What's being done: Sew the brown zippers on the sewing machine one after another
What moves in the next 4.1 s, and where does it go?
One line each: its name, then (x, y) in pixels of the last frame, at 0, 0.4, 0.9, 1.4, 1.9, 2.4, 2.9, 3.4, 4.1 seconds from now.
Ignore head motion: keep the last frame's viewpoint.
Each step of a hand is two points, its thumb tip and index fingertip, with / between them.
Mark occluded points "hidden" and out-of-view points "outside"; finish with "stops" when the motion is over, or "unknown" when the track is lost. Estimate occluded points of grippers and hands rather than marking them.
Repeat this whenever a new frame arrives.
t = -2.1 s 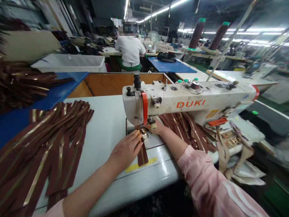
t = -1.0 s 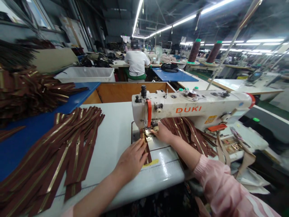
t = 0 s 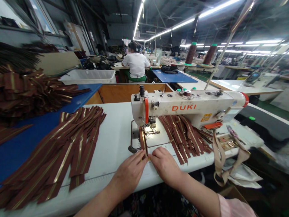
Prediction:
brown zipper with gold teeth: (143, 142) (143, 142) (144, 141) (143, 142) (143, 140) (142, 136) (142, 132) (143, 129) (134, 137)
left hand: (141, 165)/(149, 158) (143, 164)/(150, 156) (145, 163)/(151, 155) (146, 165)/(151, 156) (145, 165)/(151, 156) (145, 153)/(147, 147) (144, 145)/(146, 139) (141, 138)/(144, 134) (131, 156)/(135, 151)
right hand: (150, 161)/(148, 159) (150, 163)/(147, 160) (148, 145)/(148, 147) (145, 144)/(146, 146) (145, 146)/(146, 145) (144, 139)/(146, 141) (144, 138)/(145, 139) (146, 137)/(146, 140) (146, 139)/(145, 142)

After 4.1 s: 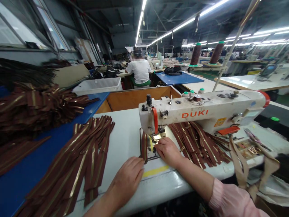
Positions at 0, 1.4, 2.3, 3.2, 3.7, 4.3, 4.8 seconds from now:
brown zipper with gold teeth: (144, 146) (127, 166) (121, 168) (120, 168) (120, 168) (144, 185) (151, 198)
left hand: (142, 167)/(146, 162) (101, 178)/(111, 170) (147, 154)/(150, 155) (146, 157)/(153, 154) (145, 158)/(152, 154) (152, 160)/(157, 164) (152, 164)/(158, 157)
right hand: (156, 147)/(155, 150) (148, 150)/(149, 152) (160, 151)/(154, 149) (156, 149)/(155, 151) (156, 148)/(155, 150) stops

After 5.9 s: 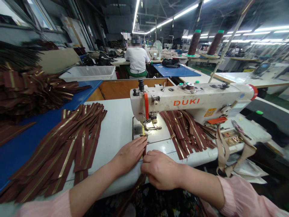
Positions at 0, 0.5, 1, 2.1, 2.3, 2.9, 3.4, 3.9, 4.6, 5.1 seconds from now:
brown zipper with gold teeth: (141, 179) (140, 180) (147, 175) (144, 174) (144, 173) (143, 167) (142, 162) (142, 163) (138, 163) (143, 158)
left hand: (143, 148)/(148, 143) (142, 152)/(148, 143) (142, 148)/(149, 143) (144, 148)/(149, 143) (144, 148)/(148, 142) (144, 143)/(149, 138) (144, 137)/(148, 132) (145, 136)/(149, 133) (145, 137)/(148, 136) (136, 184)/(148, 173)
right hand: (148, 177)/(146, 175) (146, 169)/(141, 167) (148, 173)/(149, 173) (148, 150)/(145, 150) (147, 151)/(146, 151) (147, 147)/(147, 147) (147, 140)/(147, 140) (147, 139)/(146, 139) (148, 138)/(147, 138) (151, 141)/(145, 138)

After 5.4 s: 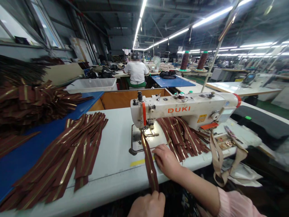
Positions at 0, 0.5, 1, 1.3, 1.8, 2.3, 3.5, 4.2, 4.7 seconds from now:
brown zipper with gold teeth: (150, 164) (151, 168) (151, 166) (151, 167) (150, 170) (149, 171) (149, 172) (149, 170) (148, 166)
right hand: (157, 155)/(151, 155) (154, 157)/(147, 155) (153, 157)/(148, 158) (152, 158)/(147, 158) (150, 163)/(149, 162) (152, 160)/(149, 158) (150, 161)/(150, 161) (151, 161)/(150, 160) (150, 160)/(150, 159)

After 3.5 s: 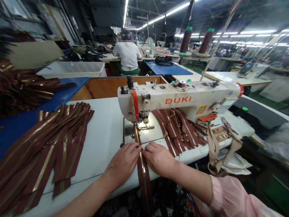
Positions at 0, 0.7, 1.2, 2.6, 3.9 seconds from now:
brown zipper with gold teeth: (143, 169) (143, 167) (142, 163) (136, 151) hidden
left hand: (138, 153)/(144, 149) (137, 154)/(143, 148) (137, 154)/(143, 148) (133, 139)/(139, 134) unknown
right hand: (144, 157)/(144, 157) (144, 157)/(144, 156) (144, 156)/(144, 154) (140, 136)/(140, 137) (171, 143)/(165, 142)

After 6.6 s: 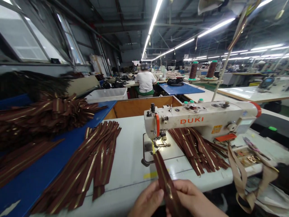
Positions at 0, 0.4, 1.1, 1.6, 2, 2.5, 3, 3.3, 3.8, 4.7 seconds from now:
brown zipper with gold teeth: (169, 190) (149, 174) (154, 161) (155, 164) (155, 164) (153, 160) (155, 158) stops
left hand: (165, 191)/(172, 184) (145, 155)/(148, 156) (152, 157)/(156, 153) (154, 160)/(156, 153) (154, 160)/(156, 154) (153, 157)/(156, 152) (154, 153)/(157, 148) stops
right hand: (169, 188)/(163, 198) (152, 180)/(155, 190) (156, 157)/(156, 159) (158, 159)/(155, 160) (157, 161)/(155, 163) (160, 153)/(157, 154) (156, 140)/(154, 141) stops

